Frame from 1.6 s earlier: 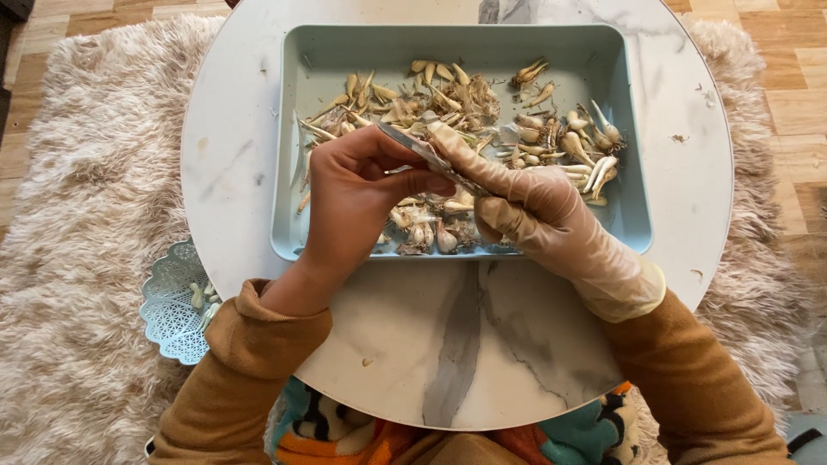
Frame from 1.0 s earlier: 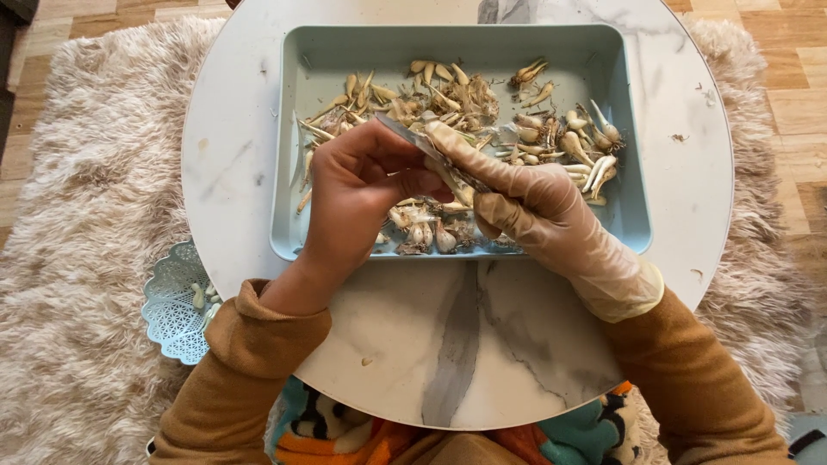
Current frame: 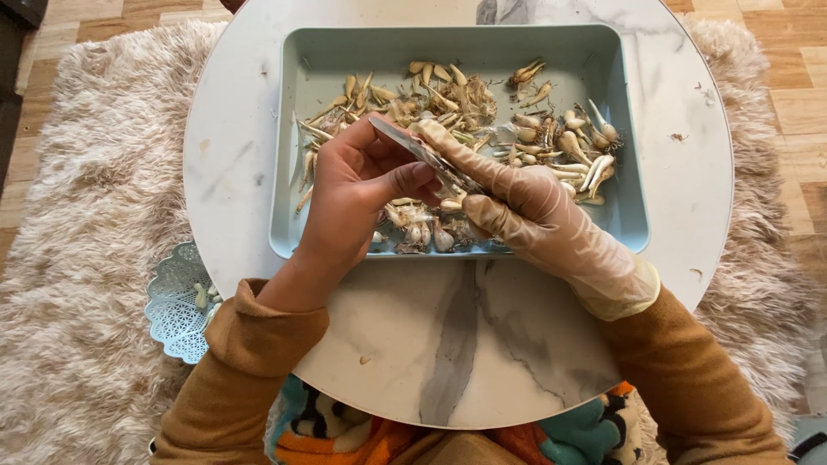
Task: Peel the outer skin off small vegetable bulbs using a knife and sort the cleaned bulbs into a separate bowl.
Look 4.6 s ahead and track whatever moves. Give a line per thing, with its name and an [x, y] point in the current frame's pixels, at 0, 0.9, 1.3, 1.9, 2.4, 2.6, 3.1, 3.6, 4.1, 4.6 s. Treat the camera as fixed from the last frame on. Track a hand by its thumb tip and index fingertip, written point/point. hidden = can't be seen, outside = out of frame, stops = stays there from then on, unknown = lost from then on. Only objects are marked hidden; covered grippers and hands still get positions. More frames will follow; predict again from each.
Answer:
small pale garlic bulb: [426, 149] [432, 155] [449, 180] [432, 152] [430, 153] [432, 157] [443, 175] [448, 179] stops
left hand: [432, 169]/[423, 152] [431, 168]/[424, 146] [439, 174]/[427, 162] [434, 166]/[419, 159] [424, 161]/[416, 147] [433, 168]/[421, 159] [435, 173]/[418, 165] [438, 172]/[424, 165] [442, 170]/[441, 153] [451, 186]/[450, 168]
right hand: [468, 201]/[436, 138] [474, 204]/[441, 133] [476, 198]/[449, 147] [481, 198]/[442, 138] [477, 196]/[437, 131] [476, 200]/[437, 140] [480, 203]/[443, 151] [485, 201]/[453, 147] [479, 202]/[449, 131] [479, 207]/[453, 138]

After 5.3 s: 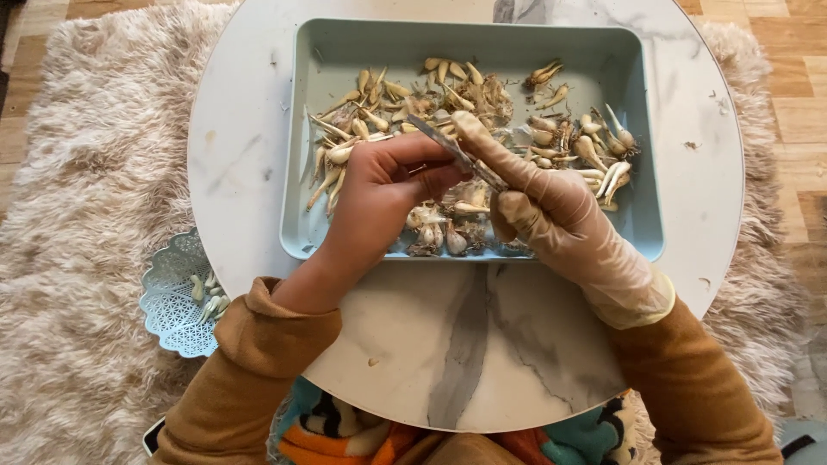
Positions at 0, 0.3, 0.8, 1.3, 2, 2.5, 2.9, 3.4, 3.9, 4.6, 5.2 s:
silver table knife: [463, 155] [456, 165] [450, 186] [446, 191] [498, 128] [453, 181] [454, 184] [447, 191] [468, 164] [471, 206] [466, 189]
small pale garlic bulb: [461, 175] [460, 175] hidden hidden [469, 177] [442, 167] [451, 180] [461, 195] [471, 211] [456, 214] hidden
left hand: [459, 173]/[468, 162] [460, 182]/[463, 173] [443, 192]/[455, 198] [438, 205]/[464, 207] [459, 181]/[481, 170] [452, 177]/[473, 189] [453, 178]/[435, 205] [426, 218]/[440, 223] [470, 203]/[481, 231] [446, 220]/[485, 231] [474, 192]/[480, 179]
right hand: [505, 202]/[474, 134] [497, 207]/[458, 145] [495, 223]/[461, 178] [489, 229]/[473, 197] [521, 191]/[508, 87] [491, 224]/[461, 147] [494, 221]/[459, 155] [494, 226]/[479, 192] [511, 215]/[486, 191] [517, 239]/[464, 171] [506, 222]/[472, 169]

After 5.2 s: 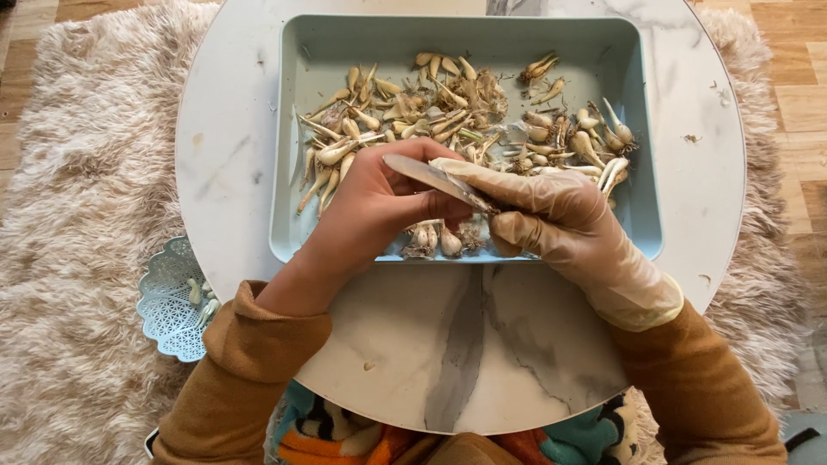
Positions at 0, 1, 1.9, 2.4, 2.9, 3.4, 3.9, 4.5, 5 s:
silver table knife: [456, 189] [481, 140] [453, 162] [449, 170] [434, 195] [436, 191] [438, 190] [438, 195] [439, 202]
small pale garlic bulb: hidden [466, 176] [438, 146] [446, 163] [442, 170] [445, 174] [444, 177] stops
left hand: [463, 192]/[470, 178] [464, 184]/[471, 169] [444, 165]/[466, 156] [439, 163]/[455, 139] [445, 163]/[437, 158] [433, 166]/[431, 149] [438, 190]/[428, 162] [439, 165]/[429, 156] [442, 165]/[435, 156]
right hand: [497, 222]/[462, 168] [514, 203]/[485, 101] [492, 207]/[461, 128] [494, 208]/[460, 121] [478, 227]/[448, 129] [478, 227]/[446, 145] [480, 226]/[445, 157] [475, 231]/[444, 148] [477, 233]/[449, 148]

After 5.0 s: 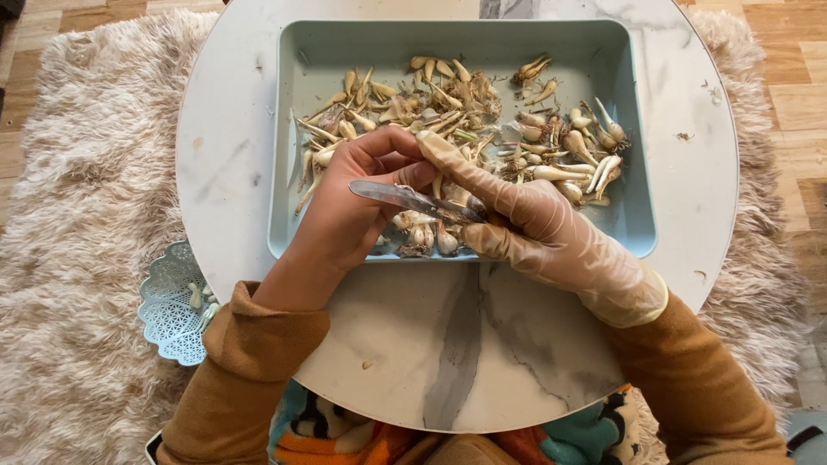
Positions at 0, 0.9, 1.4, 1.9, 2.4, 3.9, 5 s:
silver table knife: [430, 205] [427, 201] [423, 208] [419, 202] [423, 207] [424, 171] [439, 185]
small pale garlic bulb: [437, 185] [435, 182] [435, 174] [436, 166] [435, 187] hidden hidden
left hand: [434, 169]/[427, 161] [426, 168]/[419, 157] [418, 157]/[430, 144] [432, 172]/[447, 160] [425, 158]/[444, 144] [437, 159]/[455, 142] [454, 182]/[456, 164]
right hand: [467, 235]/[439, 152] [464, 234]/[433, 149] [462, 237]/[424, 170] [455, 221]/[422, 174] [458, 233]/[429, 156] [465, 203]/[437, 157] [478, 215]/[453, 145]

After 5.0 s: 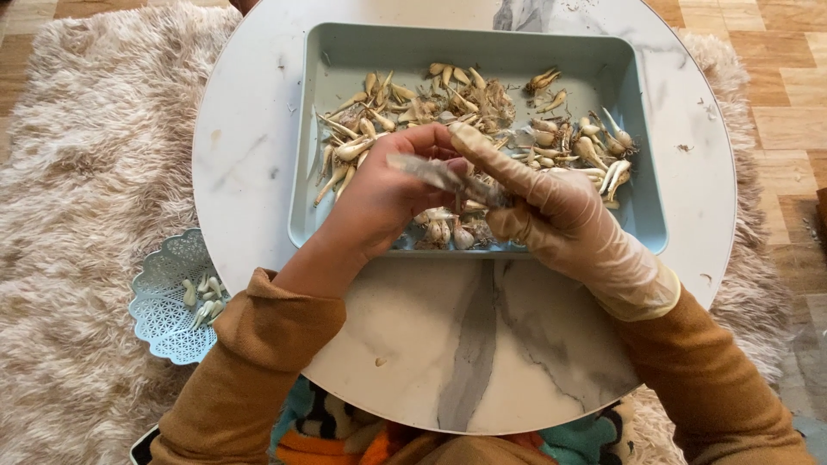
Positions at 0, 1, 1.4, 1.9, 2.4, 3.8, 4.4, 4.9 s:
silver table knife: [454, 181] [440, 175] [443, 191] [442, 180] [441, 146] [448, 155] outside [770, 130]
small pale garlic bulb: hidden hidden [428, 161] hidden hidden [462, 132] hidden hidden
round white marble-pattern table: [465, 178] [465, 178] [465, 178] [465, 178] [465, 178] [465, 178] [465, 178] [482, 156]
left hand: [466, 179]/[469, 162] [451, 176]/[467, 150] [459, 179]/[469, 155] [456, 156]/[469, 142] [450, 119]/[468, 107] [458, 109]/[463, 97] [309, 52]/[312, 37] [229, 142]/[236, 138]
right hand: [489, 211]/[470, 142] [481, 214]/[453, 150] [487, 217]/[461, 147] [481, 214]/[456, 139] [482, 184]/[453, 107] [481, 230]/[461, 88] [776, 74]/[777, 44] [720, 149]/[714, 153]

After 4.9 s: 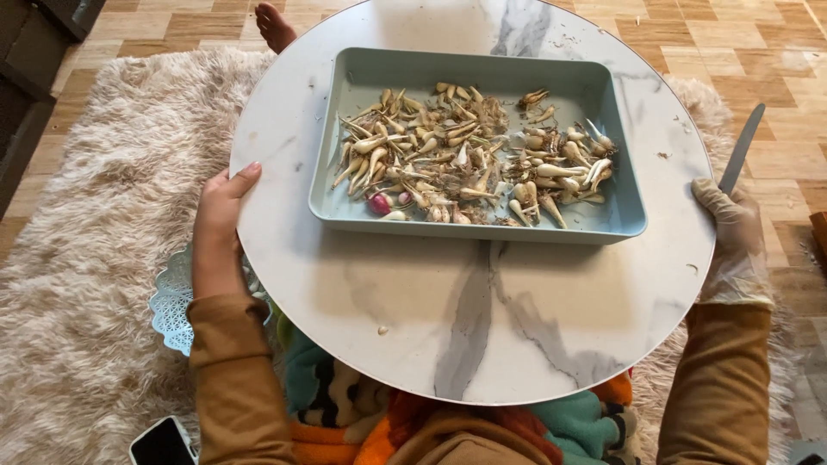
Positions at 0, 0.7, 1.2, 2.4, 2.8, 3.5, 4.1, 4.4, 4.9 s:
silver table knife: [735, 163] [749, 167] [751, 168] [754, 175] [747, 165] [735, 170] [625, 68] [456, 94] [417, 148]
small pale garlic bulb: hidden hidden hidden hidden hidden hidden hidden [383, 65] [387, 132]
left hand: [257, 167]/[263, 165] [251, 173]/[253, 165] [249, 174]/[250, 167] [244, 178]/[232, 178] [243, 184]/[228, 184] [236, 175]/[225, 177] [281, 109]/[299, 79] [365, 101]/[396, 63] [388, 148]/[391, 135]
right hand: [694, 180]/[690, 184] [702, 186]/[704, 178] [701, 187]/[706, 179] [706, 190]/[706, 196] [702, 182]/[702, 189] [695, 187]/[694, 194] [623, 132]/[638, 72] [485, 151]/[473, 81] [463, 203]/[440, 139]

